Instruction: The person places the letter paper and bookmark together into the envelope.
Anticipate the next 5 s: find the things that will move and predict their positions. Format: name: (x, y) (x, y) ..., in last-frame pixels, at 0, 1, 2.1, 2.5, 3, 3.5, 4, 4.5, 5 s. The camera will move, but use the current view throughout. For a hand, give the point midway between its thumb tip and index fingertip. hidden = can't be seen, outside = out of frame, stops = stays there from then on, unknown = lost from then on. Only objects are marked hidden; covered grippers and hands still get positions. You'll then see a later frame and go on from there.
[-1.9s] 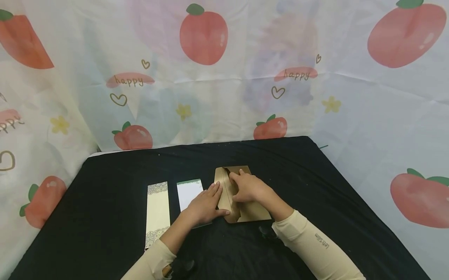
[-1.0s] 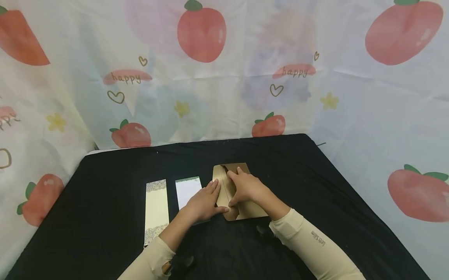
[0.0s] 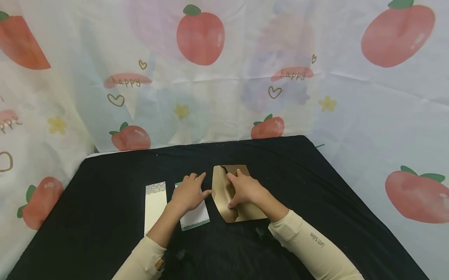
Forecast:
white letter paper with green borders: (192, 205) (192, 203) (197, 198) (203, 194) (211, 196) (213, 194) stops
left hand: (216, 182) (201, 187) (205, 186) (210, 182) (216, 185) stops

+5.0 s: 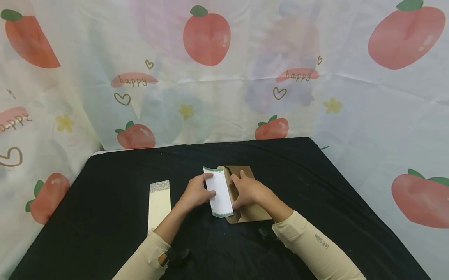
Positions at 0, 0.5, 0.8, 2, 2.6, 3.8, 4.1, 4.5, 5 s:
white letter paper with green borders: (219, 192) (220, 192) (220, 191) (227, 194) (228, 194) (230, 196) stops
left hand: (222, 183) (223, 184) (223, 183) (228, 185) (228, 185) (233, 188) (235, 189) stops

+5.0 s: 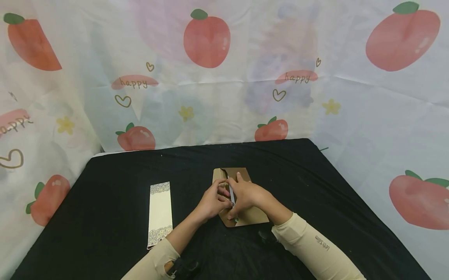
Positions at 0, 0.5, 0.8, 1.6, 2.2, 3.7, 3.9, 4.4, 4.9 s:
left hand: (238, 191) (237, 190) (229, 185) (214, 186) (197, 190) (170, 196) (168, 196) (169, 198) (172, 199)

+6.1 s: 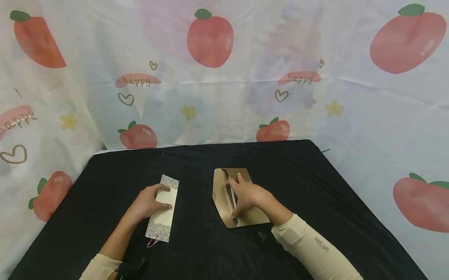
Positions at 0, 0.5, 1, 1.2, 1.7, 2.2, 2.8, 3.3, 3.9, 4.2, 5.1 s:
cream bookmark with pink tassel: (163, 208) (171, 202) (174, 201) (176, 201) (185, 201) (194, 199) (205, 196) (205, 196) (207, 197) (208, 197) (213, 199)
left hand: (178, 198) (179, 193) (183, 192) (185, 191) (193, 192) (204, 189) (212, 187) (213, 186) (214, 187) (215, 187) (220, 189)

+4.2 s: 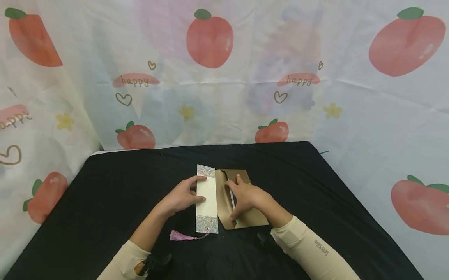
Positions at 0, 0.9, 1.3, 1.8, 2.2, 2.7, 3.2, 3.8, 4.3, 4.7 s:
cream bookmark with pink tassel: (206, 199) (211, 201) (213, 197) (216, 199) (216, 199) (217, 199) (218, 199) stops
left hand: (214, 189) (218, 190) (219, 189) (220, 192) (220, 194) (221, 194) stops

